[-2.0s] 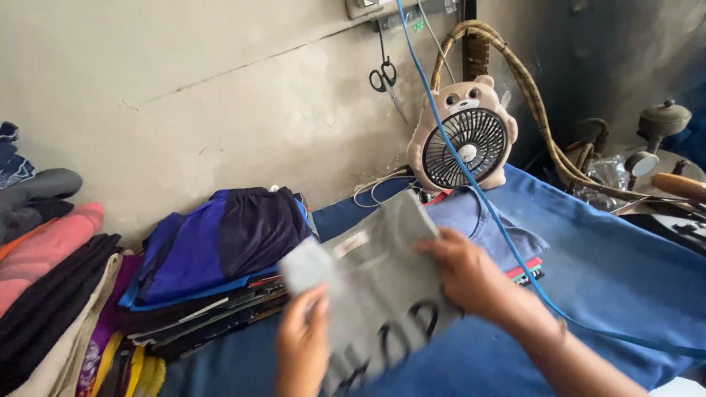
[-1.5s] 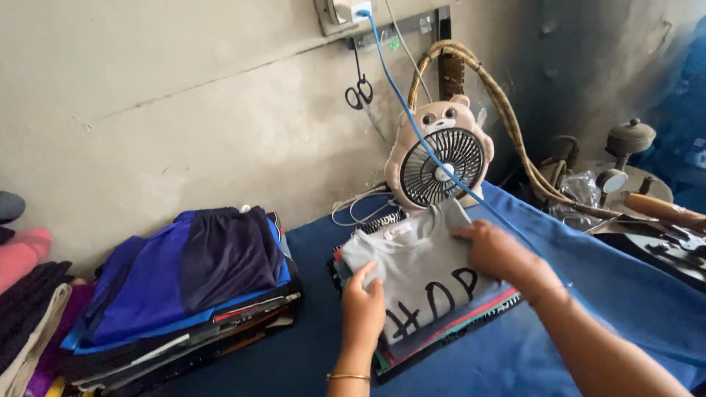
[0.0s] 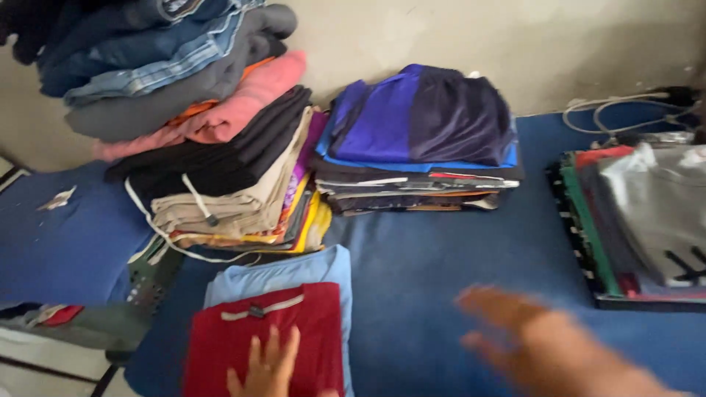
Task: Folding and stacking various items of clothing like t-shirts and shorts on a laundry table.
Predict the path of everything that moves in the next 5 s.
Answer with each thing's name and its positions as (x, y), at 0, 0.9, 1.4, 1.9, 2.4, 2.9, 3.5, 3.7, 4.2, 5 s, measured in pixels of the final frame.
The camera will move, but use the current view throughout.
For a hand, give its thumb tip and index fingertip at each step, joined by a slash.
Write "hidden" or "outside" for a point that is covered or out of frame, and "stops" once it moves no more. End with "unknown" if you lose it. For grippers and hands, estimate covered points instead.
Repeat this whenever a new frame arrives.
red t-shirt: (267, 344) (402, 333) (512, 297) (497, 312) (495, 311) (496, 319) (485, 310) (494, 308) (482, 292) (472, 280)
left hand: (322, 380)/(300, 325) outside/(488, 377) outside/(540, 375) outside/(503, 351) outside/(548, 370) (447, 353)/(448, 306) (462, 356)/(461, 310) (509, 384)/(501, 342) (489, 349)/(495, 330) (433, 277)/(424, 262)
right hand: (478, 340)/(467, 296) (445, 327)/(422, 320) (633, 324)/(629, 286) (566, 359)/(564, 318) (549, 360)/(558, 306) (470, 340)/(451, 295) (525, 342)/(524, 305) (562, 329)/(554, 293) (513, 297)/(506, 249) (440, 317)/(419, 298)

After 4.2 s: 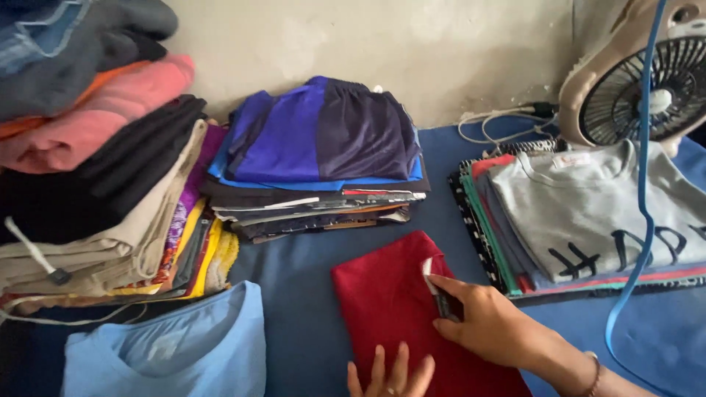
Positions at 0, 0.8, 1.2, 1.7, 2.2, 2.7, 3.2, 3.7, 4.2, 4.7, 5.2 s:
red t-shirt: (410, 320) (400, 313) (414, 334) (408, 335) (409, 337) (402, 339) (406, 339) (406, 337) (405, 330) (392, 339) (386, 334)
left hand: (423, 379)/(427, 356) (360, 315)/(350, 298) (357, 313)/(347, 298) (356, 324)/(340, 292) (357, 322)/(343, 295) (353, 319)/(338, 294) (355, 318)/(344, 295) (353, 322)/(344, 298) (323, 314)/(326, 292) (355, 328)/(326, 293) (291, 320)/(313, 296)
right hand: (440, 324)/(429, 272) (371, 367)/(346, 348) (429, 307)/(427, 270) (343, 310)/(326, 288) (421, 299)/(417, 262) (476, 381)/(476, 377) (461, 341)/(471, 311) (446, 335)/(438, 325) outside/(348, 334) (368, 301)/(369, 301) (298, 334)/(305, 333)

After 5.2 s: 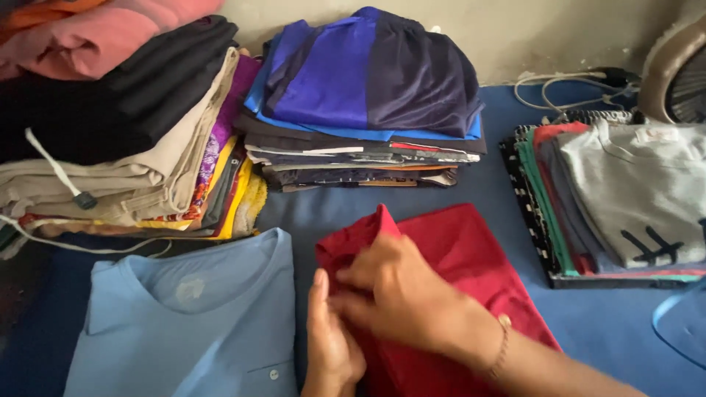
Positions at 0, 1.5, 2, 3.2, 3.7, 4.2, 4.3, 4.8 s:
red t-shirt: (436, 300) (435, 309) (432, 308) (440, 313) (439, 314) (441, 310) (439, 305) (420, 308)
left hand: (329, 274)/(352, 251) (371, 282)/(360, 248) (368, 281)/(360, 251) (360, 279)/(362, 253) (380, 298)/(366, 252) (371, 298)/(359, 252) (368, 290)/(351, 250) (350, 287)/(332, 255)
right hand: (343, 289)/(349, 289) (354, 237)/(349, 235) (442, 383)/(425, 344) outside outside/(427, 388) outside outside/(401, 299) (420, 295)/(426, 241)

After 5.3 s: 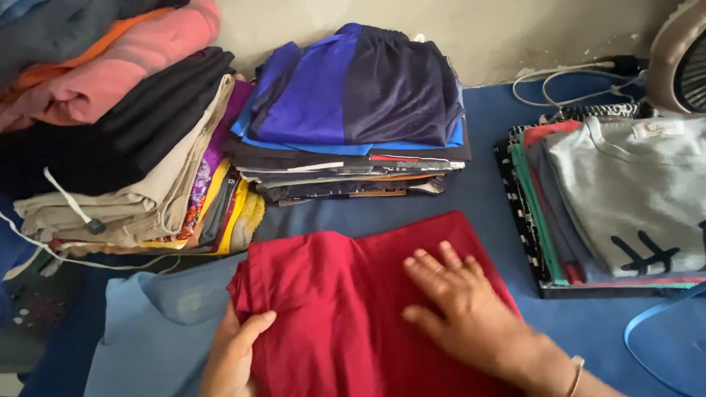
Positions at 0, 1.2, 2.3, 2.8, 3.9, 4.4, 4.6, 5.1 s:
red t-shirt: (370, 314) (426, 301) (439, 304) (423, 290) (391, 290) (421, 299) (428, 299) (429, 304)
left hand: (269, 314)/(264, 282) (402, 272)/(438, 234) (451, 371)/(416, 305) (428, 326)/(403, 276) (300, 276)/(290, 277) (337, 301)/(316, 281) (334, 292)/(329, 287) (342, 269)/(334, 252)
right hand: (408, 314)/(405, 262) (454, 293)/(437, 252) (473, 300)/(474, 209) (413, 312)/(424, 262) (463, 283)/(499, 281) (483, 253)/(500, 236) (481, 258)/(495, 252) (486, 254)/(500, 207)

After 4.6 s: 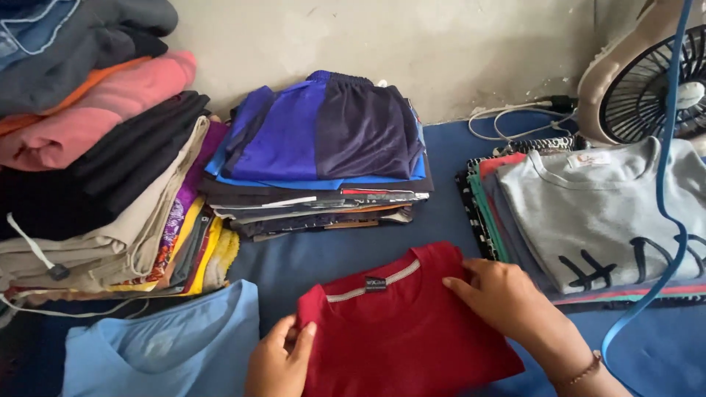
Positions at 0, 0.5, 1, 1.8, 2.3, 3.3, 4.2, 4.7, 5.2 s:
red t-shirt: (403, 325) (400, 332) (372, 341) (358, 344) (370, 345) (417, 337) (445, 298) (458, 312) (486, 253)
left hand: (310, 326)/(306, 321) (318, 301)/(310, 285) (315, 296)/(315, 290) (299, 289)/(309, 272) (308, 295)/(309, 274) (442, 317)/(452, 290) (396, 307)/(395, 286) unknown
right hand: (447, 281)/(461, 274) (450, 276)/(459, 231) (405, 328)/(402, 279) outside/(353, 372) (323, 395)/(315, 330) outside/(480, 355) (488, 349)/(505, 322) (489, 346)/(492, 324) (621, 278)/(635, 218)

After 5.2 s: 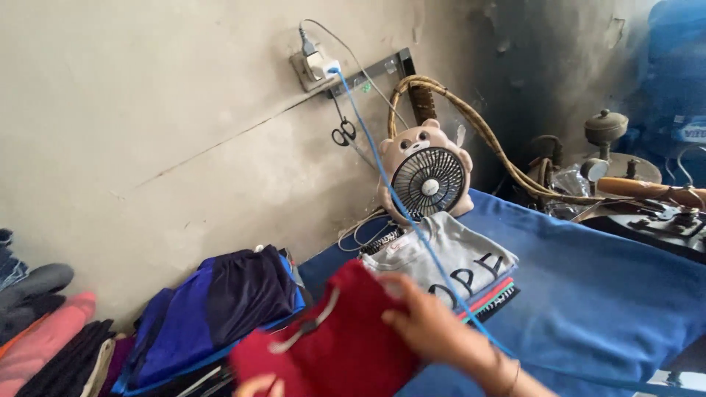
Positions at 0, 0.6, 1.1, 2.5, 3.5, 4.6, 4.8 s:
red t-shirt: (336, 340) (418, 257) (425, 251) (270, 369) stops
left hand: (277, 381)/(272, 380) (380, 297)/(375, 289) (388, 290)/(381, 279) outside outside outside outside
right hand: (389, 318)/(379, 280) (456, 247)/(451, 244) (465, 241)/(459, 242) outside outside (345, 377)/(337, 330) outside/(298, 359)

